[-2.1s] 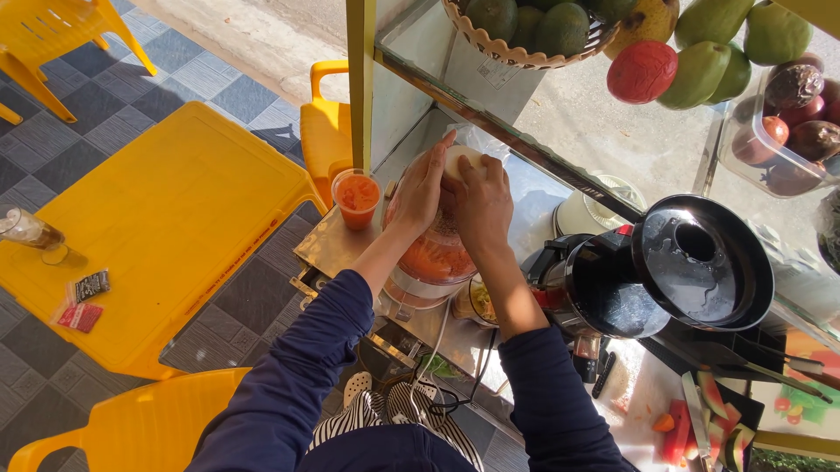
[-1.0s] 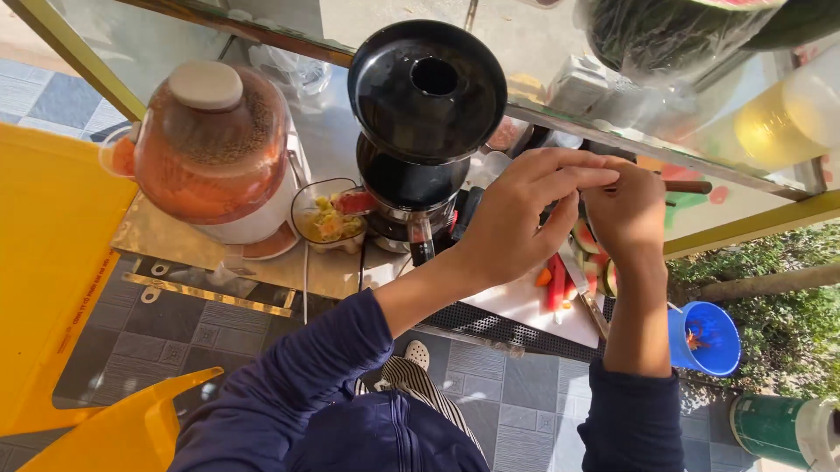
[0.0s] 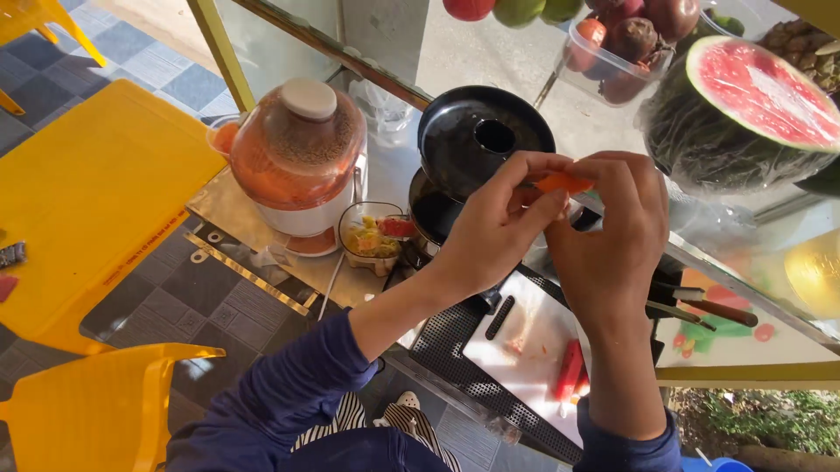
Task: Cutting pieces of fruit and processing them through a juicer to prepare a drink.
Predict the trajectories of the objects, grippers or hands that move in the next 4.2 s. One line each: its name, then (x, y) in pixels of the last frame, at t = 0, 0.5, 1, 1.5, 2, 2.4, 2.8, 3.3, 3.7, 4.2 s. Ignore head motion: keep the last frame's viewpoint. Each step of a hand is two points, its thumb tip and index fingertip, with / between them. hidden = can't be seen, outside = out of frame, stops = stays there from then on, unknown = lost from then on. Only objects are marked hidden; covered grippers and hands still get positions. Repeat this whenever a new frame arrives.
white juicer pusher: (308, 100) (319, 101) (328, 100) (311, 71) (313, 47) (323, 74) (330, 103) (334, 103) (324, 98) (324, 98)
small carrot piece: (562, 182) (282, 78) (291, 95) (287, 89) hidden hidden hidden hidden hidden hidden
left hand: (560, 197)/(569, 170) (290, 91)/(281, 72) (297, 108)/(293, 91) (295, 100)/(289, 84) (318, 108)/(319, 85) (310, 110)/(311, 85) (309, 107)/(317, 83) (282, 105)/(281, 76) (258, 143)/(260, 118) (270, 190)/(275, 171)
right hand: (558, 196)/(577, 180) (324, 113)/(323, 74) (327, 120)/(328, 75) (312, 96)/(308, 48) (317, 75)/(314, 20) (324, 100)/(320, 56) (335, 127)/(331, 98) (334, 135)/(338, 97) (299, 140)/(300, 112) (271, 239)/(263, 224)

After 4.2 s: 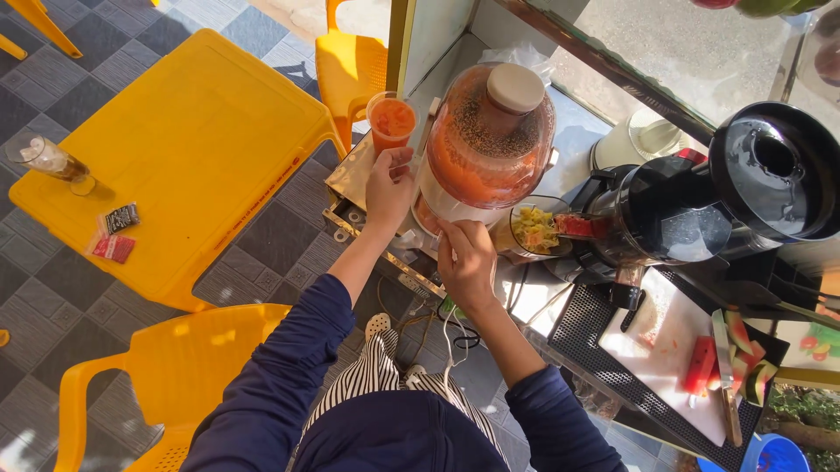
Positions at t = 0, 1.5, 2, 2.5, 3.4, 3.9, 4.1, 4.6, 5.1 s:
clear juice jug: (430, 220) (435, 213) (444, 215) (448, 217) (439, 248) (514, 280) (619, 333) (691, 352) (614, 320)
white jug lid: hidden hidden hidden hidden (470, 248) (594, 309) (738, 391) (656, 304) (542, 298)
left hand: (408, 173)/(410, 152) (405, 156)/(406, 150) (406, 173)/(409, 169) (422, 212)/(421, 189) (440, 254)/(450, 220) (530, 292)/(537, 247) (642, 359)/(661, 306) (616, 265)/(605, 262) (527, 289)/(538, 283)
right hand: (445, 234)/(441, 220) (436, 231)/(443, 233) (443, 219)/(435, 224) (449, 216)/(439, 220) (452, 251)/(440, 259) (548, 289)/(530, 293) (630, 338)/(604, 330) (709, 388)/(690, 383) (653, 357)/(631, 361)

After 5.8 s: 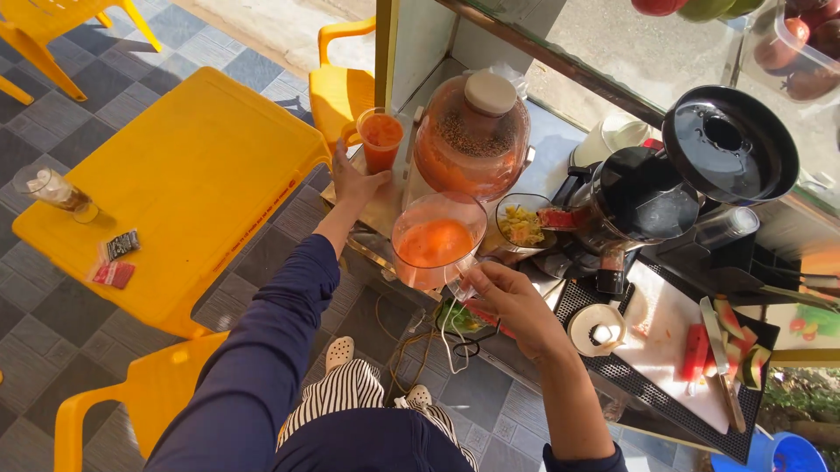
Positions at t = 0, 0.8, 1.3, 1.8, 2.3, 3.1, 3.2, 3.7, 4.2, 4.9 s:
clear juice jug: (437, 243) (366, 113) (361, 88) (372, 67) (357, 64) (485, 101) (549, 128) (728, 300) (653, 273) (700, 274)
white jug lid: (596, 329) (596, 329) (596, 329) (596, 329) (596, 329) (596, 329) (596, 329) hidden hidden (640, 332)
plastic cup of orange-colored juice: (379, 140) (315, 119) (242, 123) (245, 119) (255, 118) (306, 113) (349, 133) (712, 312) outside outside
left hand: (389, 175)/(340, 140) (376, 156)/(341, 120) (343, 179)/(323, 114) (347, 181)/(328, 110) (352, 181)/(335, 110) (393, 203)/(388, 108) (419, 221)/(425, 125) (623, 361)/(617, 257) (657, 376)/(631, 283) (669, 375)/(640, 290)
right hand: (476, 272)/(461, 285) (394, 164)/(393, 176) (371, 154)/(383, 142) (386, 162)/(371, 130) (378, 153)/(372, 145) (464, 199)/(474, 195) (528, 223)/(534, 218) (771, 349)/(746, 343) (649, 303)/(658, 302) (629, 342)/(629, 324)

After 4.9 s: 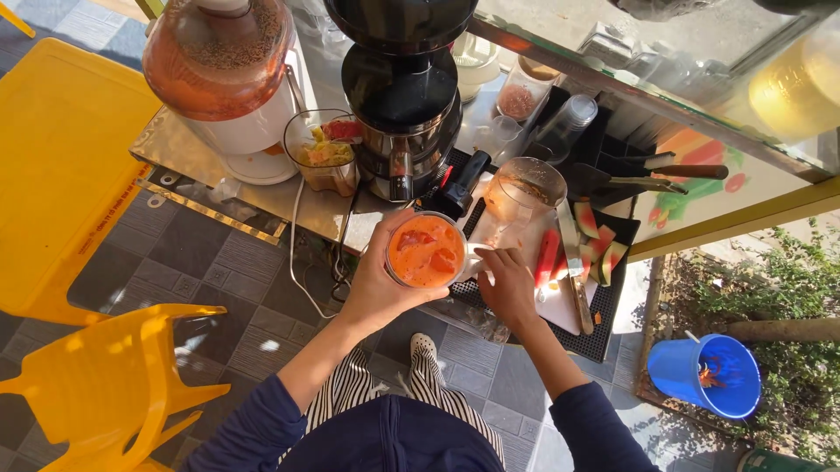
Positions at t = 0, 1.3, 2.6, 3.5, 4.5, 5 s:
white jug lid: (472, 260) (526, 176) (520, 158) (532, 187) stops
plastic cup of orange-colored juice: (425, 252) (537, 244) (532, 245) (520, 258) (478, 282) (478, 282)
left hand: (446, 295)/(412, 211) (541, 275)/(505, 220) (543, 276)/(505, 218) (503, 278)/(482, 228) (322, 307)/(303, 285) (267, 300)/(220, 272)
right hand: (482, 273)/(478, 254) (538, 158)/(534, 154) (506, 172)/(514, 135) (502, 267)/(507, 200) (333, 285)/(320, 257) (288, 287)/(278, 259)

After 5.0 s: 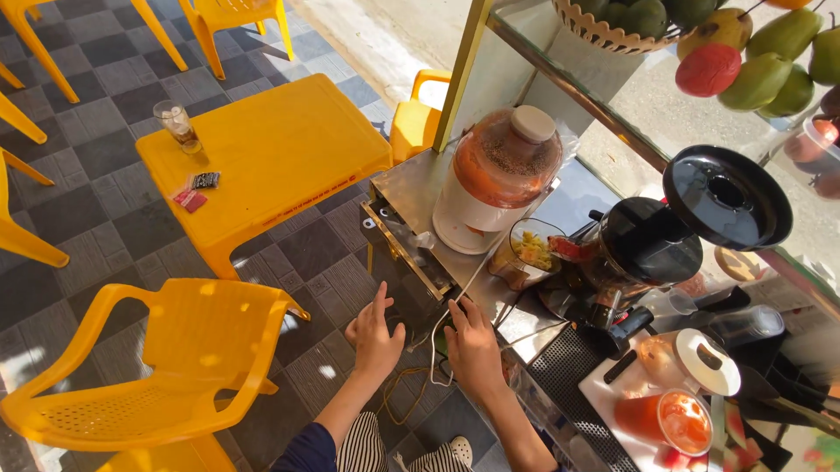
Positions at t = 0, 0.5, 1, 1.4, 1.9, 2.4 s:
left hand: (401, 327)/(382, 285) (428, 384)/(428, 354) outside/(517, 466) outside outside outside
right hand: (448, 329)/(453, 301) (480, 402)/(501, 367) outside/(598, 468) (612, 451)/(625, 454) (590, 466)/(595, 461) (601, 467)/(600, 467)

